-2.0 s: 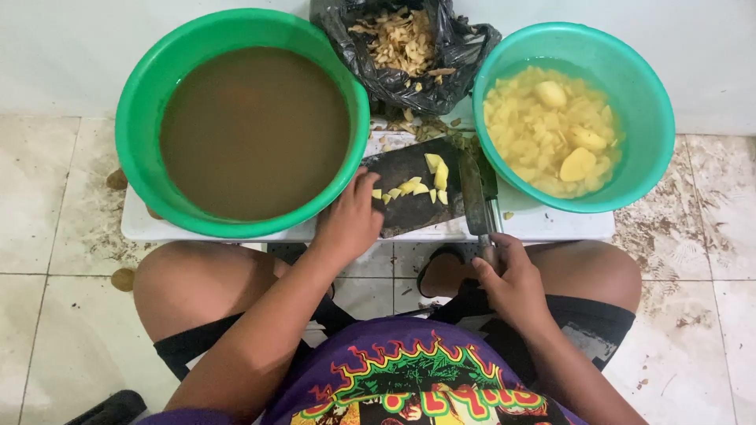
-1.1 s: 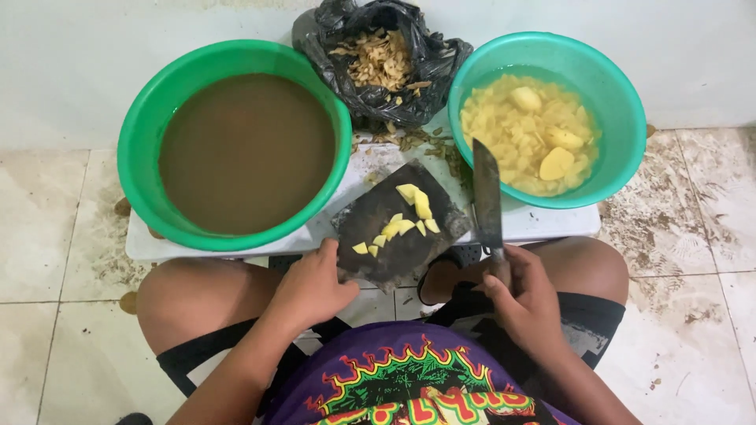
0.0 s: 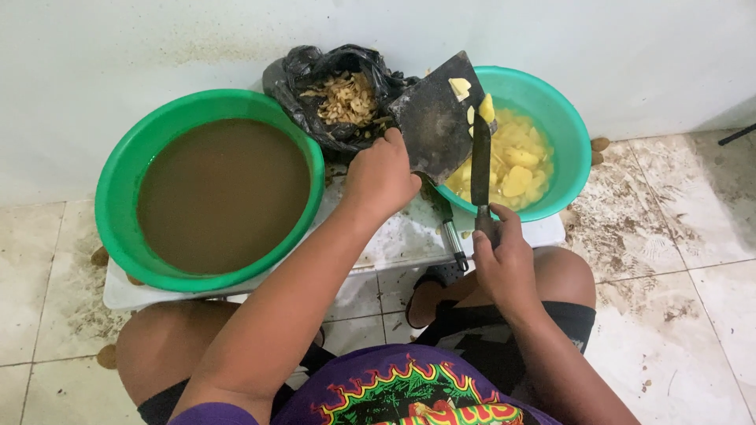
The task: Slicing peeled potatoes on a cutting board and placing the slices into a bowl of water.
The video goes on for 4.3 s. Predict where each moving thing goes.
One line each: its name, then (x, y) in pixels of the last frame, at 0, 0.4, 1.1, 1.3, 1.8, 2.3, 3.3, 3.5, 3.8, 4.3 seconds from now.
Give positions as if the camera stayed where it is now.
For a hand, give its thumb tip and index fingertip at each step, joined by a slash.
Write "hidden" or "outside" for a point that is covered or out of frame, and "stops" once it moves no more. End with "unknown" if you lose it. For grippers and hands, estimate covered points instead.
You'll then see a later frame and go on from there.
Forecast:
dark cutting board: (439, 118) (456, 115) (447, 118) (446, 118) (442, 115) (443, 112) (445, 116) (443, 116) (439, 115) (405, 180)
large kitchen knife: (481, 177) (484, 146) (491, 169) (517, 173) (508, 180) (515, 186) (529, 168) (534, 173) (537, 166) (565, 161)
bunch of chopped potato pieces: (475, 104) (478, 94) (486, 125) (482, 132) (484, 133) (501, 124) (505, 118) hidden hidden hidden
left hand: (408, 175)/(388, 141) (419, 172)/(402, 142) (413, 177)/(397, 145) (411, 182)/(392, 150) (403, 177)/(388, 145) (404, 175)/(386, 140) (401, 181)/(384, 148) (400, 179)/(382, 147) (393, 182)/(377, 147) (357, 245)/(340, 214)
right hand: (482, 234)/(496, 208) (481, 206)/(494, 180) (482, 222)/(496, 197) (507, 225)/(520, 203) (504, 235)/(517, 208) (515, 243)/(531, 218) (527, 231)/(544, 205) (530, 234)/(547, 209) (535, 232)/(550, 207) (558, 231)/(574, 205)

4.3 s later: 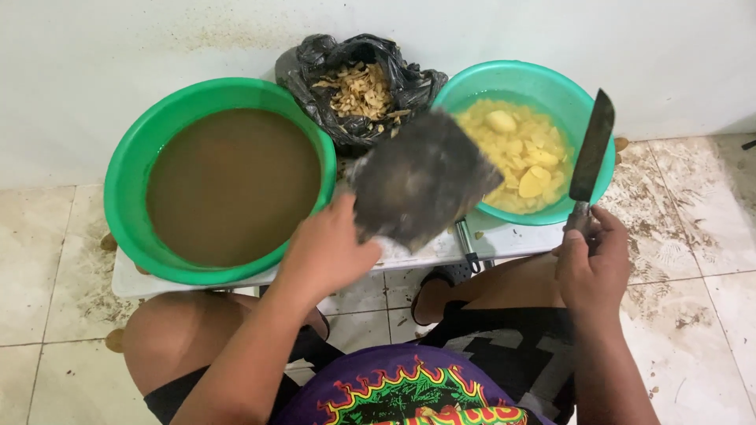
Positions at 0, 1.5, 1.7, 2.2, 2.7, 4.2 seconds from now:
dark cutting board: (423, 179) (400, 223) stops
large kitchen knife: (588, 163) (640, 151) (641, 147) (635, 148) (630, 145) (577, 160)
small peeled potato: (501, 120) (501, 120) (501, 120) (501, 120) hidden (451, 110)
peeled potato half: (534, 182) hidden hidden (526, 159) (515, 183) (515, 183)
left hand: (368, 243)/(352, 210) (535, 201)/(548, 197) (526, 197)/(529, 194) (522, 174)/(527, 159) (496, 142)/(512, 126) (461, 129)/(458, 92)
right hand: (577, 236)/(596, 209) (593, 205)/(631, 188) (590, 206)/(625, 187) (585, 206)/(623, 188) (583, 207)/(620, 188) (550, 209)/(576, 195)

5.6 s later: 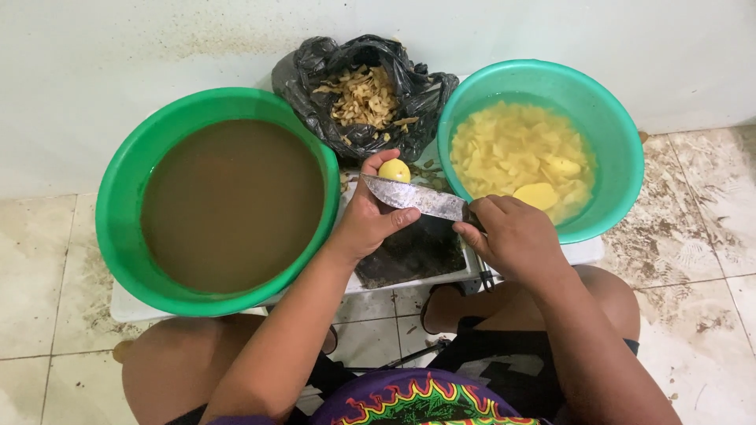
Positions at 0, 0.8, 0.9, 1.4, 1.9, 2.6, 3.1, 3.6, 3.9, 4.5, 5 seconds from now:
large kitchen knife: (428, 201) (426, 199) (425, 198) (426, 199) (427, 200) (427, 195) (426, 206) (429, 190) (449, 164) (461, 157) (464, 161)
small peeled potato: (393, 172) (391, 172) (391, 173) (389, 174) (387, 174) (385, 193) (388, 175) (381, 189) (365, 169) (374, 185) (373, 177)
blemished potato end slice: hidden hidden hidden hidden hidden hidden hidden (398, 179) (384, 165) (356, 135) (356, 135)
left hand: (418, 215)/(396, 156) (415, 213)/(393, 159) (415, 212)/(395, 159) (414, 214)/(393, 160) (414, 215)/(390, 157) (416, 208)/(398, 171) (417, 220)/(394, 157) (414, 199)/(395, 168) (374, 156)/(368, 154) (355, 147)/(377, 165) (359, 160)/(385, 159)
right hand: (456, 227)/(473, 214) (471, 213)/(491, 216) (472, 213)/(487, 218) (468, 222)/(487, 216) (464, 227)/(473, 208) (464, 222)/(471, 206) (467, 228)/(473, 213) (464, 221)/(474, 203) (473, 204)/(493, 188) (483, 199)/(503, 186) (487, 201)/(504, 190)

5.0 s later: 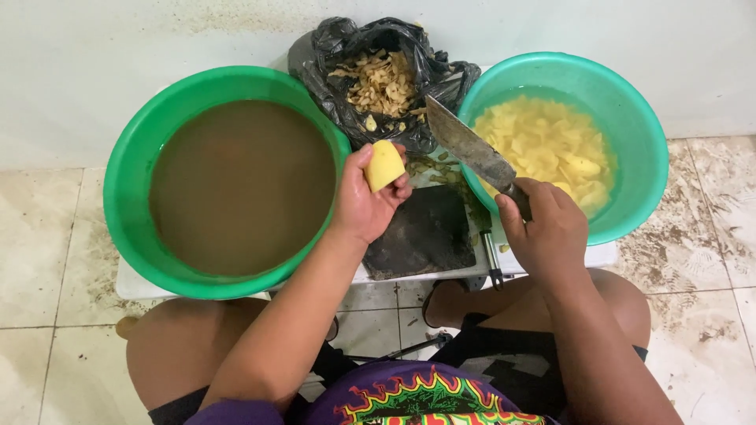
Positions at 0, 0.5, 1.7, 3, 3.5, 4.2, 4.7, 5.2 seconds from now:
large kitchen knife: (478, 153) (447, 194) (480, 168) (418, 246) (421, 261) (422, 246) (414, 250) (410, 254)
small peeled potato: (384, 165) (387, 162) (410, 196) (406, 227) (407, 227) (396, 227) stops
left hand: (370, 147)/(397, 147) (370, 155)/(386, 131) (419, 215)/(415, 177) (399, 238)/(398, 222) (405, 246)/(398, 220) (390, 237)/(390, 226) stops
right hand: (499, 196)/(518, 185) (482, 225)/(496, 209) (493, 235)/(507, 210) (431, 293)/(437, 288) (428, 294)/(435, 293) (437, 294)/(442, 285) (428, 299)/(436, 297) (423, 296)/(432, 296)

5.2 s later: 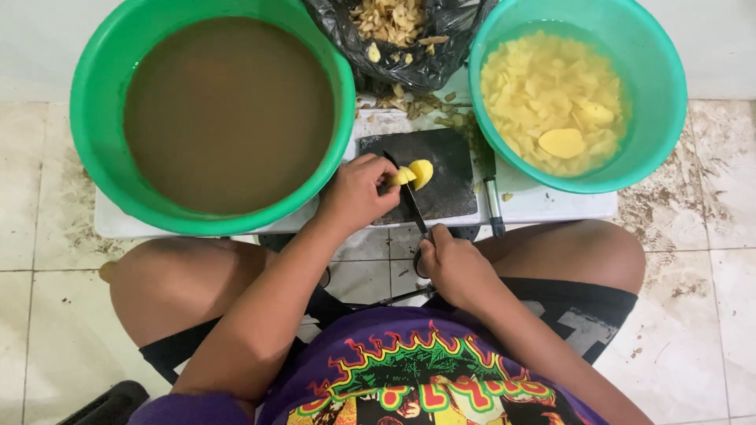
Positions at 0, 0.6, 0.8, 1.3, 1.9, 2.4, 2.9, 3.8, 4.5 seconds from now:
large kitchen knife: (412, 203) (418, 199) (426, 190) (419, 199) (415, 212) (420, 226) (418, 220) stops
small peeled potato: (398, 177) (387, 177) (390, 183) (384, 185) (385, 183) (387, 182) (387, 180) (392, 181) (382, 184)
left hand: (393, 185)/(394, 177) (376, 180)/(390, 173) (379, 184)/(387, 182) (384, 194)/(389, 181) (387, 189)/(389, 180) stops
right hand: (425, 245)/(432, 246) (435, 240)/(439, 241) (443, 235)/(443, 235) (433, 249)/(442, 240) (431, 261)/(438, 256) (435, 274)/(446, 272) (434, 269)/(446, 263) stops

